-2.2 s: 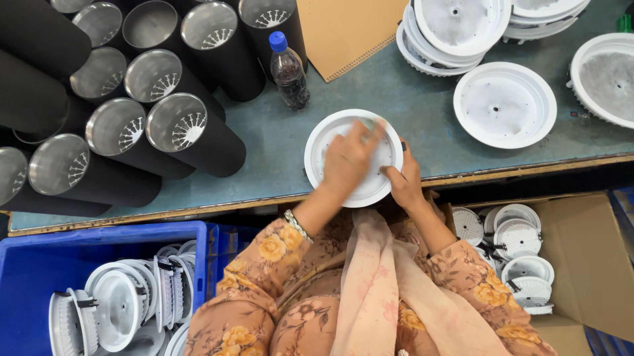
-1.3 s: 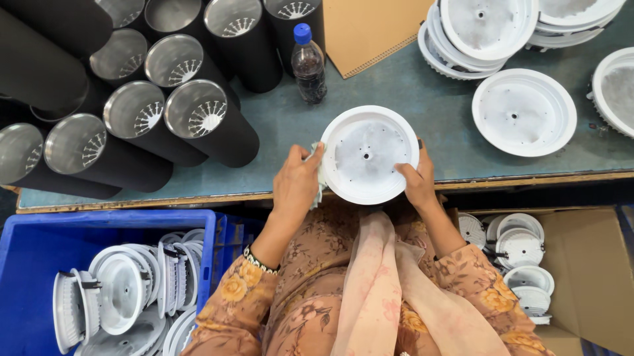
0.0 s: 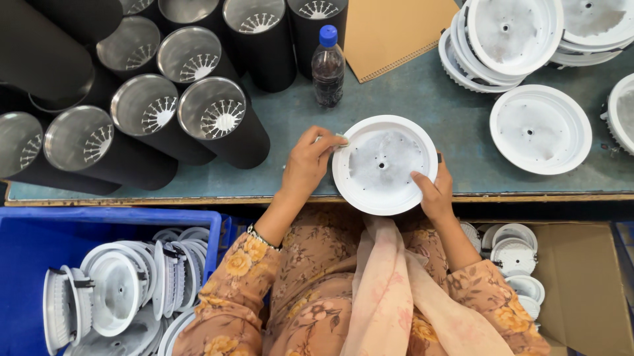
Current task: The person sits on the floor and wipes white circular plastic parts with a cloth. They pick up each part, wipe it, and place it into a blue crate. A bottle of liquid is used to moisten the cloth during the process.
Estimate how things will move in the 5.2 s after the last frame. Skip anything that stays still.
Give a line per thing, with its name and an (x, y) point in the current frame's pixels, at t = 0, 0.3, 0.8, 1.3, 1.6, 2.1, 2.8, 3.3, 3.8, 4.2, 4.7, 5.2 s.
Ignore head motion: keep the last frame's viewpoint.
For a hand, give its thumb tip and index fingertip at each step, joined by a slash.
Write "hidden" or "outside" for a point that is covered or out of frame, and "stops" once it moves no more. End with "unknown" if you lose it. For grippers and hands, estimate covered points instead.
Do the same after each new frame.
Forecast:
white round plastic part with grey centre: (384, 165) (385, 167) (384, 167) (382, 167) (390, 171) (391, 162) (392, 158) (394, 156) (386, 140) stops
small pale green cloth: (335, 144) (339, 110) (308, 123) (288, 195) (292, 170) (299, 164) (305, 138) (356, 188) (338, 138) (306, 200) (350, 178) (324, 165)
left hand: (337, 147)/(346, 140) (390, 124)/(394, 128) (355, 135)/(362, 133) (326, 196)/(339, 190) (330, 170)/(345, 166) (332, 166)/(350, 157) (349, 136)/(359, 128) (354, 200)/(368, 189) (336, 138)/(346, 133) (344, 187)/(358, 172) (396, 192)/(414, 188) (355, 184)/(374, 178)
right hand: (416, 174)/(421, 150) (416, 179)/(423, 149) (417, 170)/(423, 147) (418, 169)/(420, 151) (437, 145)/(424, 141) (423, 144)/(418, 139) (425, 145)/(424, 139) (430, 145)/(427, 139) (426, 140)/(426, 135) stops

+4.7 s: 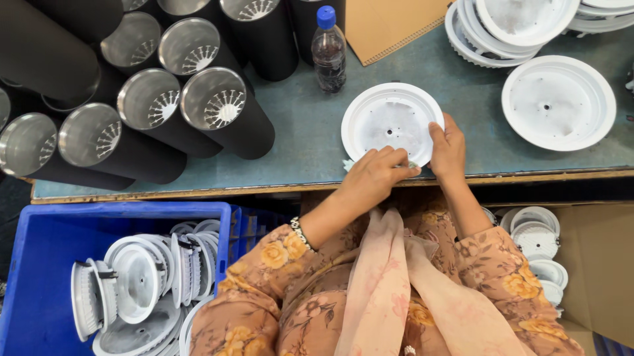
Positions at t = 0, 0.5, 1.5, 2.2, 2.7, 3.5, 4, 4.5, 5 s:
white round plastic part with grey centre: (391, 129) (391, 128) (391, 132) (388, 133) (394, 126) (395, 128) (389, 132) (381, 150) (379, 151)
small pale green cloth: (351, 165) (323, 153) (419, 163) (349, 172) (338, 118) (331, 174) (337, 128) (322, 87) (294, 177)
left hand: (399, 176)/(417, 172) (356, 170)/(374, 163) (409, 171)/(429, 167) (345, 178)/(366, 172) (330, 124)/(348, 115) (352, 185)/(373, 174) (326, 135)/(341, 126) (361, 107)/(372, 111) (323, 191)/(343, 187)
right hand: (433, 123)/(426, 114) (434, 122)/(426, 113) (433, 123)/(426, 114) (429, 128)/(424, 115) (434, 130)/(436, 110) (437, 127)/(435, 113) (430, 132)/(433, 112) (419, 136)/(416, 121) (419, 136)/(415, 124)

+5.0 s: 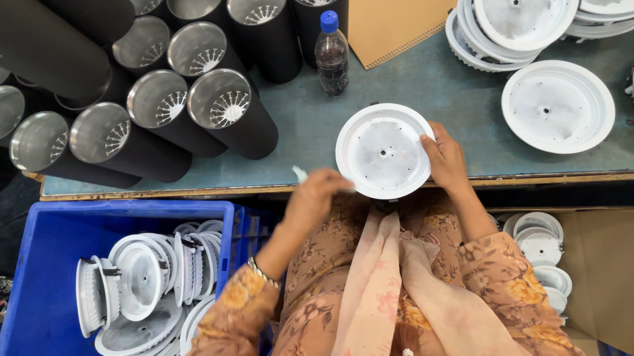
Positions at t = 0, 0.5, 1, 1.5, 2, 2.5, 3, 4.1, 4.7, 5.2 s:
white round plastic part with grey centre: (385, 151) (389, 149) (388, 151) (389, 152) (391, 150) (387, 130) (386, 129) (389, 134) (393, 157) (393, 165)
small pale green cloth: (301, 175) (352, 166) (430, 161) (386, 102) (332, 141) (328, 158) (329, 157) (329, 166) (313, 168) (341, 132)
left hand: (329, 190)/(349, 186) (346, 171)/(361, 160) (427, 171)/(442, 165) (390, 110)/(394, 104) (331, 151)/(339, 144) (341, 133)/(340, 117) (339, 132)/(339, 118) (333, 135)/(340, 122) (321, 153)/(326, 147) (352, 131)/(352, 129)
right hand: (425, 137)/(422, 126) (438, 125)/(422, 126) (449, 123)/(424, 143) (424, 142)/(424, 128) (426, 141)/(425, 127) (457, 132)/(432, 113) (447, 135)/(430, 121) (448, 136)/(435, 118) (415, 127)/(409, 119) (413, 135)/(414, 124)

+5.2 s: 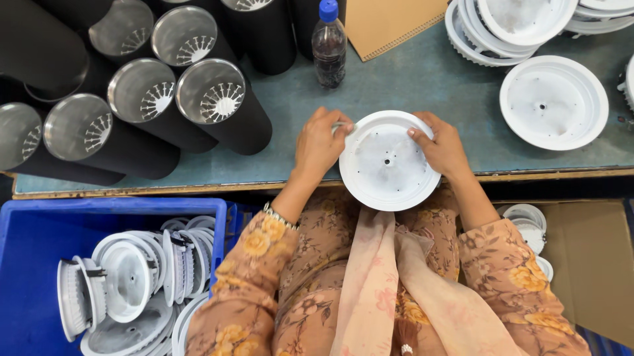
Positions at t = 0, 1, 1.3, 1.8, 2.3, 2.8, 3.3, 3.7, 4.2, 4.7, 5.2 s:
white round plastic part with grey centre: (389, 161) (388, 163) (397, 153) outside outside (482, 7) (254, 172) (97, 353) outside outside hidden
small pale green cloth: (338, 128) (351, 124) (343, 92) (334, 143) (335, 142) (332, 147) (206, 297) outside outside outside (203, 345)
left hand: (350, 126)/(349, 125) (354, 128)/(357, 125) (347, 90)/(349, 88) (342, 129)/(342, 128) (345, 130)/(345, 127) (331, 127)/(336, 129) (227, 209)/(231, 205) outside outside outside (213, 290)/(220, 297)
right hand: (411, 131)/(411, 121) (407, 132)/(406, 122) (423, 122)/(420, 116) outside outside (541, 17)/outside (282, 171)/(270, 145) (230, 218)/(214, 200) (275, 195)/(265, 176) (263, 203)/(251, 184) (272, 190)/(263, 179)

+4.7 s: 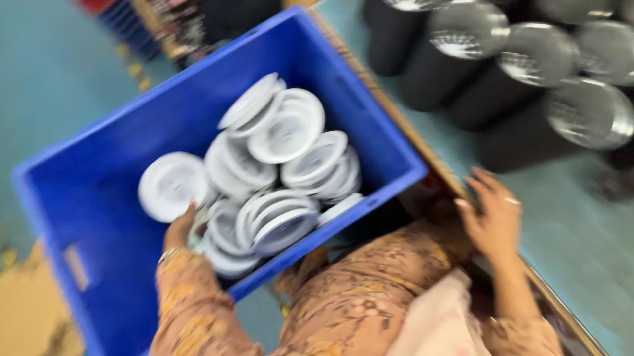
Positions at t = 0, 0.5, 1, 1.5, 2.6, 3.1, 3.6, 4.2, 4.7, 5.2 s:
white round plastic part: outside outside outside outside (582, 291) (583, 296) (586, 299) (585, 297) (584, 298) (585, 292)
small pale green cloth: (199, 227) (291, 221) (428, 213) (467, 216) (566, 265) (547, 267) (549, 290) (567, 258) (572, 258) outside
left hand: (197, 193)/(211, 217) (340, 202)/(331, 208) (428, 221)/(435, 218) (470, 223)/(475, 222) (576, 278)/(580, 272) (559, 273)/(571, 276) (564, 299)/(563, 291) (580, 269)/(578, 262) (581, 269)/(580, 263) outside
right hand: (459, 201)/(471, 180) (492, 207)/(495, 191) outside outside outside outside outside outside stops

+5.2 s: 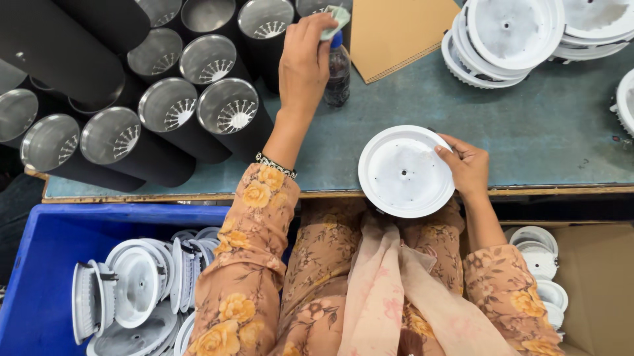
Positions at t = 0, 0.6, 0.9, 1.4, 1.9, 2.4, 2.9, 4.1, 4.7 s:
small pale green cloth: (334, 21) (330, 32) (301, 38) (302, 84) (293, 66) (310, 38) (298, 35) (339, 162) (385, 132)
clear plastic bottle with blue cap: (336, 72) (334, 61) (331, 77) (348, 96) (334, 97) (316, 71) (313, 77) stops
left hand: (328, 40)/(330, 21) (355, 79)/(343, 31) (347, 76)/(307, 37) (332, 85)/(298, 74) (345, 92)/(293, 61) (328, 84)/(319, 40) (298, 47)/(300, 28) (337, 148)/(344, 140) (390, 136)/(394, 135)

